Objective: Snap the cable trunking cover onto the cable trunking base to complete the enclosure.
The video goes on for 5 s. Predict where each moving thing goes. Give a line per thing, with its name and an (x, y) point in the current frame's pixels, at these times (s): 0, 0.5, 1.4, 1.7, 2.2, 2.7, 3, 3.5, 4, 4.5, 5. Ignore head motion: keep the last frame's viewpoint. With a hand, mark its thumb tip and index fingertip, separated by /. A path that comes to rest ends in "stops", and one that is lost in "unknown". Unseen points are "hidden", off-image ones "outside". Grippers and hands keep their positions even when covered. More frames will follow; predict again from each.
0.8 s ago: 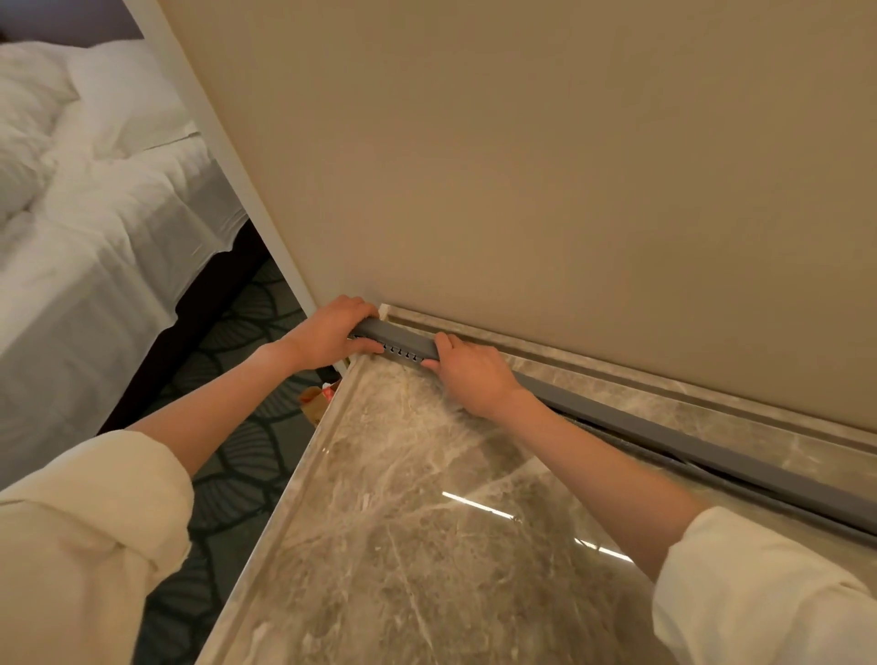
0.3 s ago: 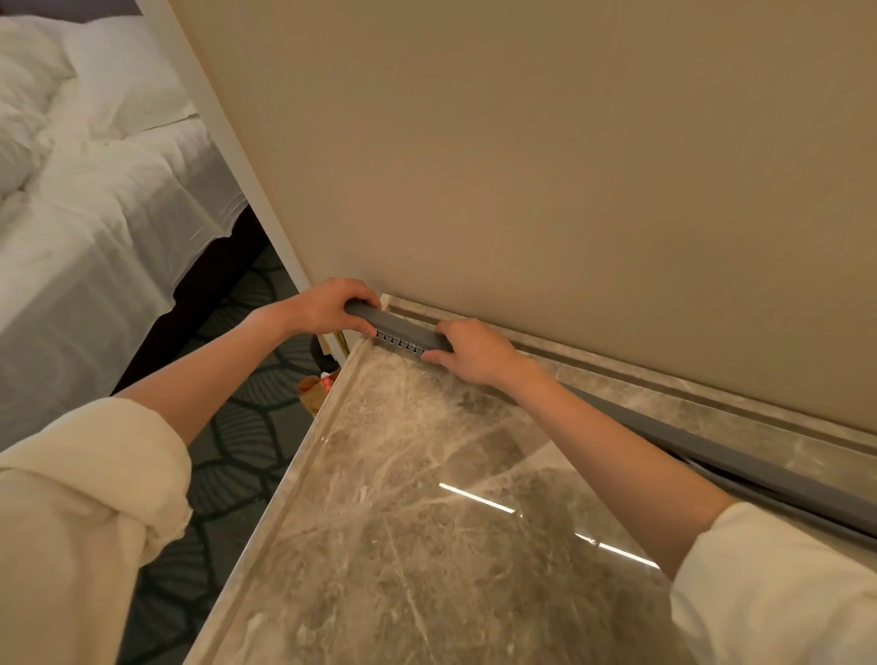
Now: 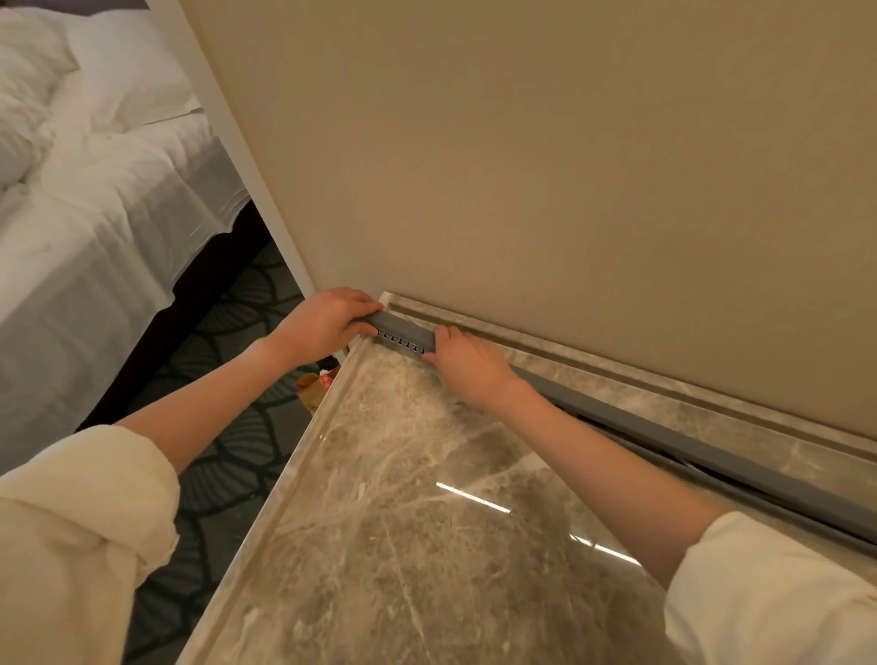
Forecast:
gray slotted cable trunking: (651, 437) (643, 433) (660, 450) (638, 427) (659, 453) (707, 471) (704, 465) (678, 452) (733, 478) (766, 495) (782, 479)
left hand: (373, 328)/(381, 308) (368, 332)/(374, 310) (372, 312)/(345, 335) (365, 309)/(342, 333) (354, 307)/(339, 327) (364, 312)/(354, 331) (446, 377)/(440, 345) (626, 450)/(622, 417) (747, 505)/(729, 468) (765, 522)/(734, 474) (836, 523)/(807, 492)
right hand: (424, 349)/(441, 340) (413, 299)/(410, 335) (403, 338)/(398, 349) (397, 327)/(396, 343) (422, 332)/(423, 343) (486, 401)/(510, 389) (506, 400)/(517, 372) (702, 476)/(726, 453) (804, 522)/(824, 499) (845, 552)/outside outside

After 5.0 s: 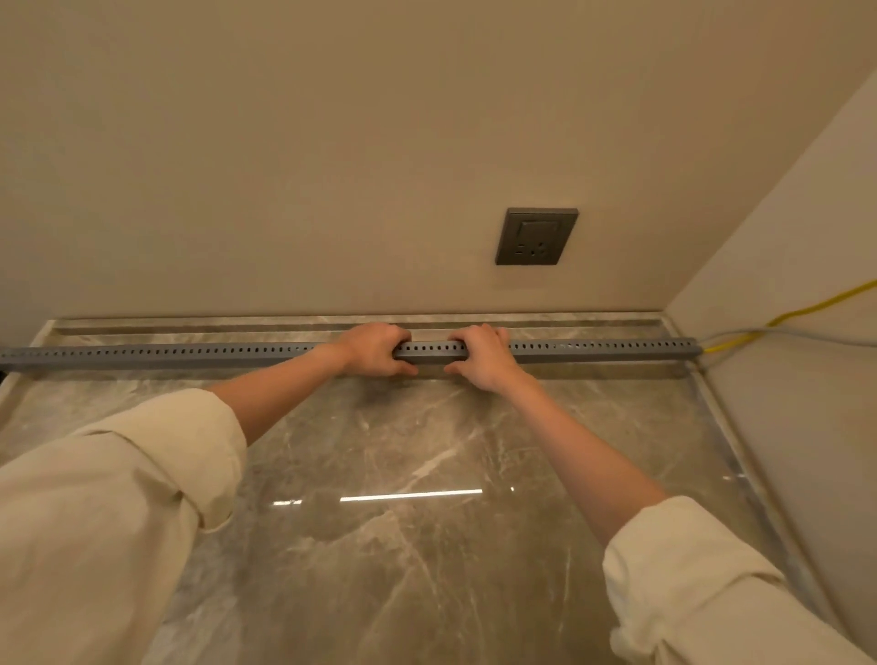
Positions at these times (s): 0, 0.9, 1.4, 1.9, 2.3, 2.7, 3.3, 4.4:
gray slotted cable trunking: (377, 354) (367, 342) (363, 343) (365, 331) (367, 325) (367, 327) (383, 316) (379, 320)
left hand: (418, 370)/(397, 357) (410, 350)/(366, 351) (410, 349)/(364, 350) (428, 338)/(385, 335) (431, 332)/(392, 324) (423, 336)/(392, 319) (372, 323)/(361, 306) (364, 323)/(358, 317)
right hand: (440, 363)/(446, 347) (656, 308)/(647, 318) (671, 307)/(666, 322) (656, 293)/(657, 311) (587, 310)/(588, 318) (599, 307)/(597, 315) (601, 304)/(605, 310) (556, 312)/(554, 328)

